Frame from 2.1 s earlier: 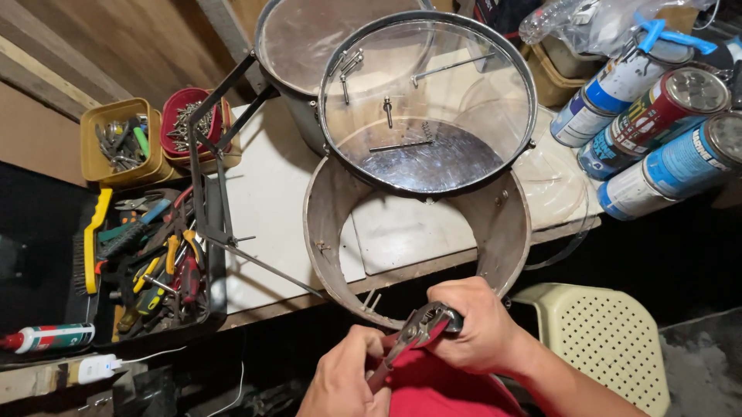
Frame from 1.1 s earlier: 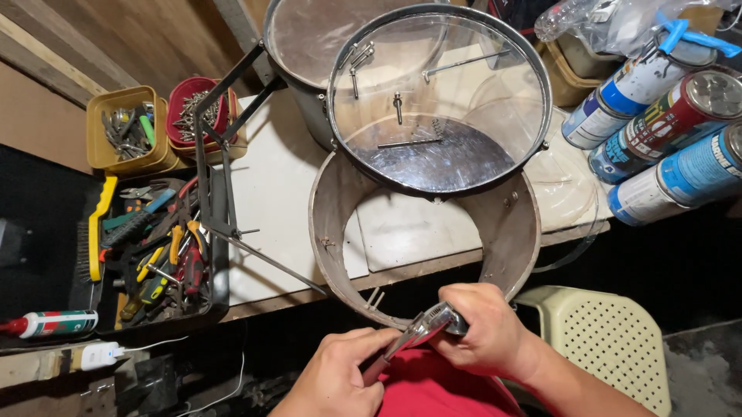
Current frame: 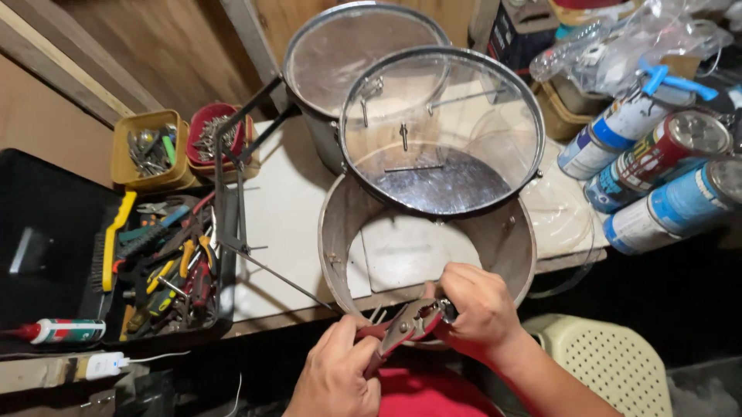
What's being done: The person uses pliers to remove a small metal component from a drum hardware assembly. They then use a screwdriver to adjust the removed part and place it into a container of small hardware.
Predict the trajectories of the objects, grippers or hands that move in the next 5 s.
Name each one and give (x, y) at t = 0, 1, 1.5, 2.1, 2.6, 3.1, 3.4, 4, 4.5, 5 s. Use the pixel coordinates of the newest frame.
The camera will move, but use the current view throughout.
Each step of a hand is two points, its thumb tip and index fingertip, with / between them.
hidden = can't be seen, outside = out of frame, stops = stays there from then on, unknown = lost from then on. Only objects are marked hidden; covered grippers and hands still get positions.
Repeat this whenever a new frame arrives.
red-handled slip-joint pliers: (397, 330) (299, 281) (309, 278) (313, 279) (321, 284) (344, 302) (345, 298) (346, 295) (337, 289) (339, 307)
chrome drum lug: (444, 310) (357, 261) (363, 265) (367, 272) (374, 268) (385, 270) (384, 267) (383, 268) (374, 257) (364, 264)
left hand: (361, 365)/(367, 364) (267, 306)/(267, 301) (271, 285)/(270, 288) (278, 285)/(276, 291) (296, 314)/(287, 302) (330, 333)/(335, 331) (329, 341)/(337, 339) (333, 340)/(336, 340) (319, 330)/(333, 289) (333, 356)/(341, 346)
right hand: (430, 283)/(457, 306) (339, 277)/(363, 271) (341, 286)/(365, 280) (344, 296)/(352, 293) (343, 286)/(376, 277) (354, 263)/(387, 272) (360, 276)/(384, 271) (364, 271)/(392, 271) (361, 264)/(378, 264) (363, 261)/(374, 265)

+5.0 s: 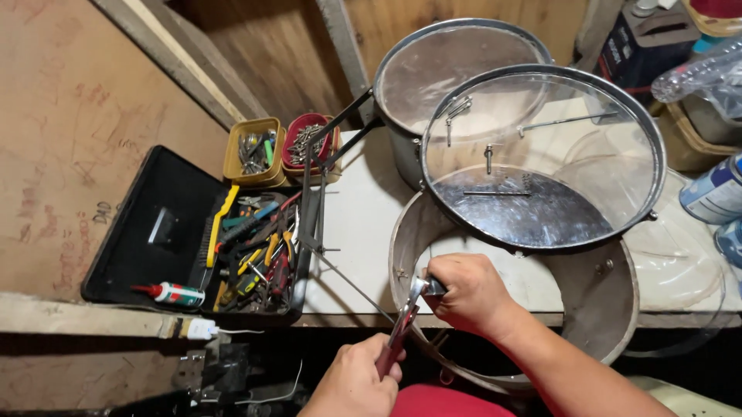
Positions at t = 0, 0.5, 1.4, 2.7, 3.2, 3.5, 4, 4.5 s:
red-handled slip-joint pliers: (402, 324) (396, 333) (240, 268) (258, 255) stops
chrome drum lug: (432, 286) (436, 289) (445, 272) (477, 294) (483, 300) (482, 302) (485, 306) (471, 300)
left hand: (391, 371)/(400, 362) (387, 375)/(396, 367) (254, 280)/(220, 256) (397, 269)/(404, 255) stops
right hand: (432, 283)/(443, 289) (428, 287)/(446, 297) (429, 267)/(447, 279) (451, 297)/(455, 287) (467, 315)/(458, 289) (465, 317)/(458, 290) (470, 326)/(459, 290) (448, 306)/(451, 287)

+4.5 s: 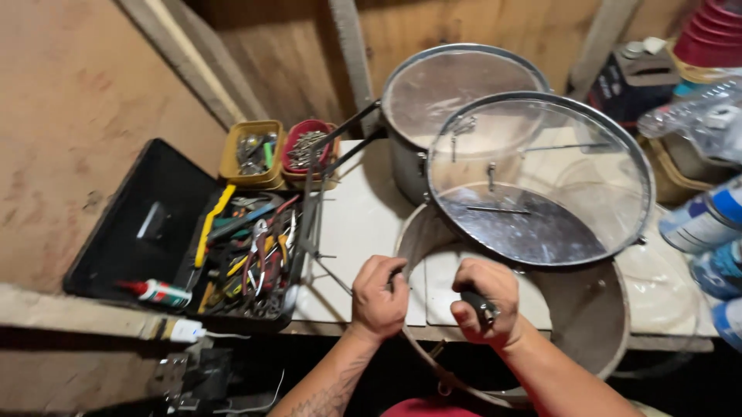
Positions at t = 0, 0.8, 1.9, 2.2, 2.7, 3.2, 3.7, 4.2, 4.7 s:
chrome drum lug: (478, 305) (458, 283) (448, 275) (445, 271) (446, 262) (450, 255) (450, 249) (463, 242) (463, 243)
yellow-handled needle-nose pliers: (276, 237) (276, 237) hidden hidden (239, 227) (270, 237) (349, 285) (402, 273) (402, 275)
left hand: (396, 274)/(405, 262) (342, 253)/(338, 240) (280, 246)/(281, 243) (276, 234)/(267, 241) (239, 224)/(240, 242) (261, 253)/(269, 247) (347, 324)/(363, 287) (405, 310)/(417, 291) (407, 312)/(416, 294)
right hand: (457, 309)/(456, 292) (430, 278)/(447, 280) (419, 268)/(442, 274) (419, 285)/(449, 295) (417, 266)/(444, 277) (452, 250)/(438, 263) (456, 235)/(434, 252) (478, 225)/(446, 238) (480, 228)/(446, 241)

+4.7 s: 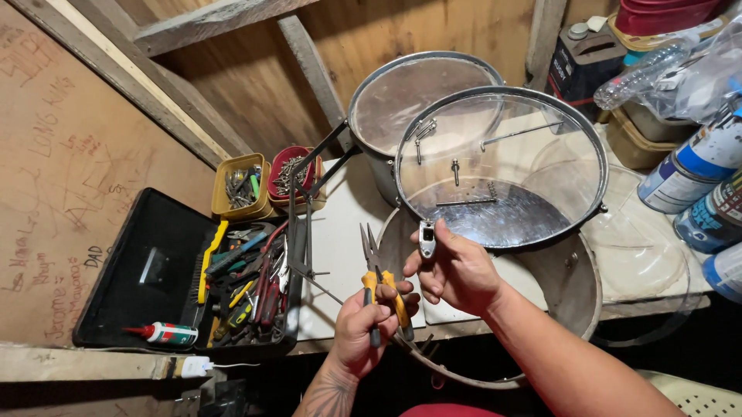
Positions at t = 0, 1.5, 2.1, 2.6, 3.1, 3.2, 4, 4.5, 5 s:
chrome drum lug: (427, 239) (408, 281) (432, 359) (439, 367) (446, 369) (454, 371) (477, 367) (473, 370) (462, 358)
right hand: (440, 222)/(412, 239) (418, 304)/(410, 274) (453, 361)/(427, 350) (461, 369)/(434, 357) (467, 370)/(442, 360) (472, 365)/(443, 363) (483, 354)/(460, 370) (480, 360)/(456, 372) (475, 349)/(447, 359)

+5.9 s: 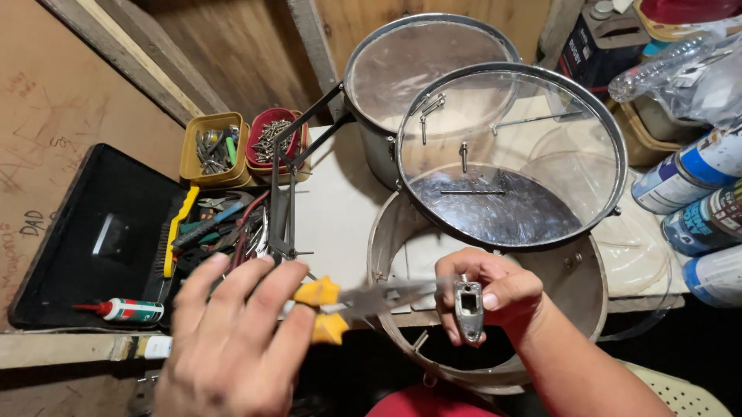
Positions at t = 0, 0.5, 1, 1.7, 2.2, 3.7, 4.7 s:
chrome drum lug: (468, 309) (466, 309) (451, 313) (460, 311) hidden (446, 278) (427, 262)
yellow-handled needle-nose pliers: (330, 309) (376, 341) (404, 330) (377, 313) (404, 332) (275, 233) (220, 251)
left hand: (304, 312)/(304, 311) (328, 322)/(328, 262) (362, 332)/(362, 260) (332, 343)/(392, 281) (395, 342)/(425, 279) (169, 285)/(149, 220) (212, 261)/(203, 258)
right hand: (491, 306)/(451, 304) (486, 307)/(450, 303) (468, 306)/(436, 307) (476, 305)/(443, 302) (469, 307)/(451, 299) (460, 286)/(436, 270) (431, 270)/(424, 261)

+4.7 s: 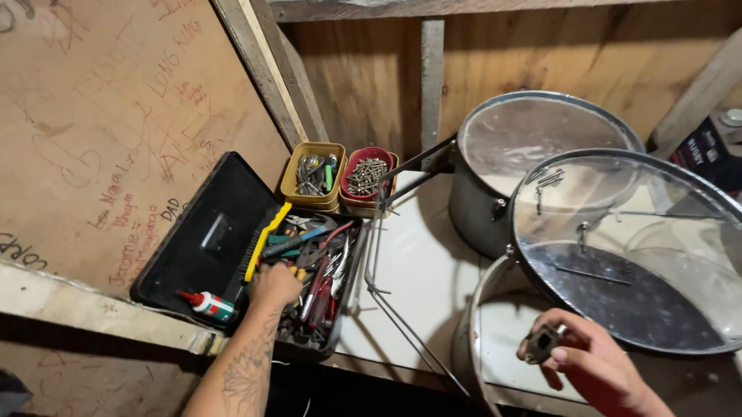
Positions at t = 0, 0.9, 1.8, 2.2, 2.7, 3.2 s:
chrome drum lug: (541, 344) (574, 348) (583, 355) (573, 343) (570, 341) (628, 374)
yellow-handled needle-nose pliers: (294, 271) (315, 283) (315, 283) (315, 283) hidden hidden
left hand: (296, 281)/(286, 275) (305, 214)/(306, 207) (318, 220)/(319, 194) (317, 222)/(316, 195) (406, 194)/(410, 194) (554, 273)/(554, 267)
right hand: (550, 355)/(535, 341) (568, 356)/(577, 330) (570, 359)/(581, 335) (565, 346)/(577, 326) (562, 348)/(573, 326) (649, 386)/(623, 355)

